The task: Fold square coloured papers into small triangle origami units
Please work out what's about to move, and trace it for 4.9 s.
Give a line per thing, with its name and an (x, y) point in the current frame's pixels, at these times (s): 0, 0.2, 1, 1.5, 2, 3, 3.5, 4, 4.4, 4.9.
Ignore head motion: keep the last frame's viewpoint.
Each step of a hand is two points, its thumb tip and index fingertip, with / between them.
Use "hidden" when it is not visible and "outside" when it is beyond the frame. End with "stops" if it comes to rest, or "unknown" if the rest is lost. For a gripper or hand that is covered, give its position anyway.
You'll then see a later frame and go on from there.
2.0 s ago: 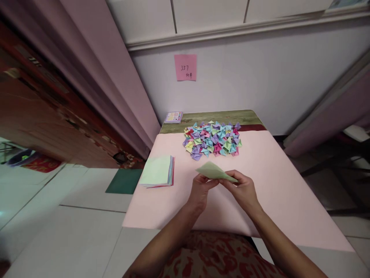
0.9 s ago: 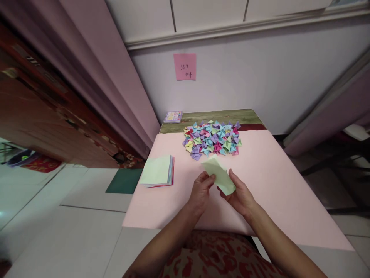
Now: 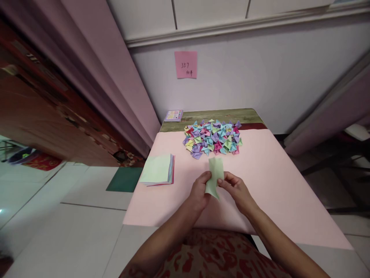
left hand: (212, 172)/(212, 176) (212, 172)/(211, 176) (214, 174)/(211, 169) (223, 179)/(222, 178) (215, 171)/(215, 174) (214, 174)/(214, 176) (218, 185)/(218, 182) (215, 187)/(217, 185) (213, 184)/(216, 183) (210, 180)/(215, 177)
right hand: (219, 180)/(217, 182) (220, 180)/(221, 183) (224, 182)/(222, 178) (223, 178)/(223, 175) (221, 179)/(221, 180) (222, 184)/(221, 179) (220, 189)/(219, 190) (218, 196)/(214, 189) (217, 196)/(215, 186) (214, 191)/(215, 184)

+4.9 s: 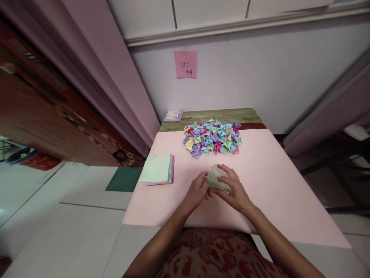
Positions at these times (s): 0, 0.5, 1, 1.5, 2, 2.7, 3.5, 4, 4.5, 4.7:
left hand: (210, 179)/(215, 177) (215, 191)/(218, 175) (211, 190)/(217, 180) (220, 180)/(225, 188) (219, 181)/(218, 183) (219, 181)/(215, 178) (220, 184)/(208, 166) (225, 190)/(215, 171) (215, 177)/(207, 165) (218, 181)/(212, 170)
right hand: (214, 190)/(215, 183) (218, 186)/(216, 187) (213, 191)/(213, 188) (220, 178)/(217, 177) (221, 177)/(220, 172) (217, 184)/(222, 163) (222, 185)/(220, 171) (229, 180)/(227, 179) (231, 176)/(227, 174) (225, 177)/(220, 177)

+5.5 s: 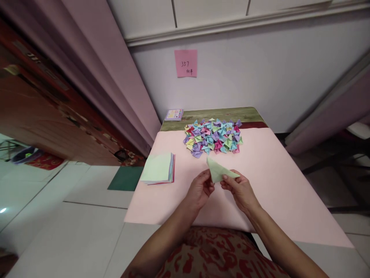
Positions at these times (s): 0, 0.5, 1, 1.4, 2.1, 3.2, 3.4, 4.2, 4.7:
left hand: (213, 174)/(212, 174) (221, 178)/(220, 177) (219, 178)/(219, 175) (219, 180)/(219, 181) (216, 183)/(217, 183) (215, 181)/(218, 181) (219, 178)/(224, 184) (210, 174)/(211, 180) (207, 180)/(207, 173)
right hand: (224, 177)/(225, 175) (223, 177)/(226, 176) (226, 182)/(227, 177) (223, 184)/(223, 183) (220, 186)/(217, 186) (222, 179)/(223, 168) (222, 178)/(220, 177) (221, 175)/(221, 180) (218, 179)/(219, 171)

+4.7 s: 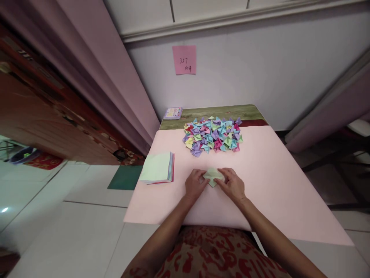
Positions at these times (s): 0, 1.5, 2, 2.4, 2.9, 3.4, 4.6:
light green origami paper: (213, 176) (214, 172) (211, 177) (209, 174) (206, 175) (206, 174) (215, 175)
left hand: (207, 179)/(206, 172) (208, 173)/(209, 174) (206, 181)/(208, 181) (204, 176)/(203, 174) (204, 177)/(204, 176) (204, 178)/(203, 172) (211, 174)/(209, 171)
right hand: (217, 178)/(219, 170) (219, 173)/(217, 173) (218, 179)/(215, 178) (215, 174)/(217, 173) (209, 176)/(212, 171) (208, 176)/(212, 174) (218, 170)/(217, 174)

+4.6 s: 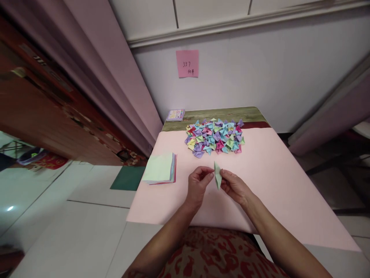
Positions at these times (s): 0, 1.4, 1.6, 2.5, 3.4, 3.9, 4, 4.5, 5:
left hand: (213, 174)/(212, 172) (216, 174)/(211, 176) (215, 174)/(214, 178) (217, 177)/(218, 179) (218, 174)/(218, 171) (216, 172)/(218, 172) (217, 173)/(218, 173) (217, 176)/(218, 173) (221, 178)/(218, 179)

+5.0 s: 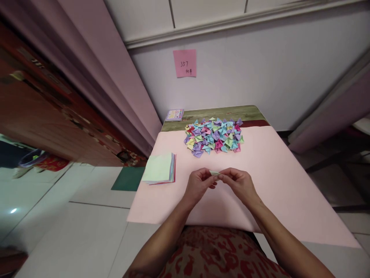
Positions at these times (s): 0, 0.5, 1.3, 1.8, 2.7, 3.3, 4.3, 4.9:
light green origami paper: (214, 173) (213, 170) (217, 177) (219, 177) (216, 174) (217, 186) (216, 184) (215, 183)
left hand: (219, 178)/(216, 178) (219, 175)/(213, 169) (215, 176)/(214, 177) (218, 177)/(214, 178) (217, 178)/(218, 172) (218, 186)/(216, 189) (213, 188)/(216, 186) (209, 185)/(211, 186)
right hand: (219, 176)/(218, 176) (223, 174)/(217, 169) (220, 177)/(220, 177) (220, 176)/(222, 178) (220, 177)/(217, 172) (217, 183)/(217, 185) (218, 178)/(218, 179) (221, 180)/(220, 179)

